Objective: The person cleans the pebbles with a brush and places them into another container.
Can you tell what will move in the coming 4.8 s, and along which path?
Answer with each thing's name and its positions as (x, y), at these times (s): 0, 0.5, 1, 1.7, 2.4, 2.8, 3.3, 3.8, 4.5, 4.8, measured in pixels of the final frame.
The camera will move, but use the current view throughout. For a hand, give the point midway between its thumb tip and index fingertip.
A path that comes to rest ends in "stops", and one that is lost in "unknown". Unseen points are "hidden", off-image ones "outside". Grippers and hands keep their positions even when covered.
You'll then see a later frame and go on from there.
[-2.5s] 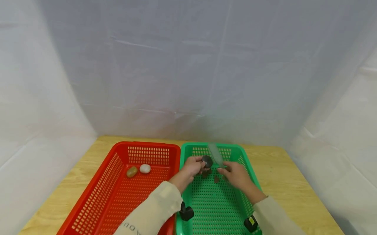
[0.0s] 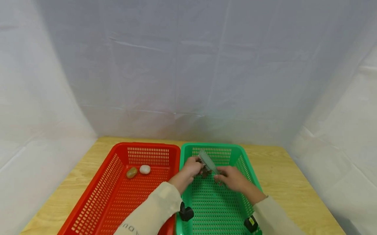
gray-green scrub brush: (209, 164) (218, 161) (214, 154) (208, 163) (218, 158) (212, 156) (209, 159) (217, 161) (212, 159) (209, 162)
right hand: (208, 173) (214, 171) (211, 162) (207, 173) (214, 167) (210, 163) (208, 168) (213, 170) (209, 167) (208, 170)

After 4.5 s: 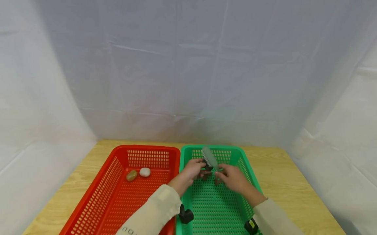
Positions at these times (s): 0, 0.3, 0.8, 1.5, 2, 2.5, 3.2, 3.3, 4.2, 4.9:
gray-green scrub brush: (211, 161) (209, 164) (211, 166) (218, 159) (210, 161) (211, 163) (219, 160) (219, 160) (213, 161) (220, 161)

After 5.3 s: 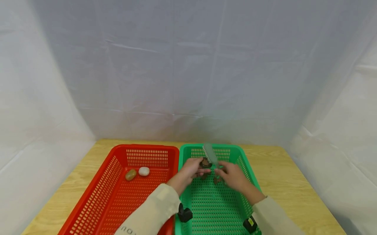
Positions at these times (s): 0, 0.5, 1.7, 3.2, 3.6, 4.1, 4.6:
right hand: (209, 165) (207, 171) (207, 167) (211, 168) (206, 169) (206, 172) (211, 170)

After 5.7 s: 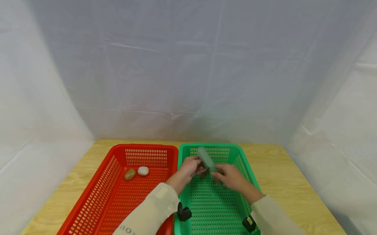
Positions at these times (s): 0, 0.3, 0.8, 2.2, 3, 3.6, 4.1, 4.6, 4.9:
gray-green scrub brush: (207, 161) (209, 162) (216, 159) (210, 160) (216, 157) (207, 161) (211, 160) (217, 157) (217, 158)
right hand: (206, 171) (207, 171) (211, 169) (208, 169) (211, 167) (205, 172) (208, 170) (212, 167) (213, 170)

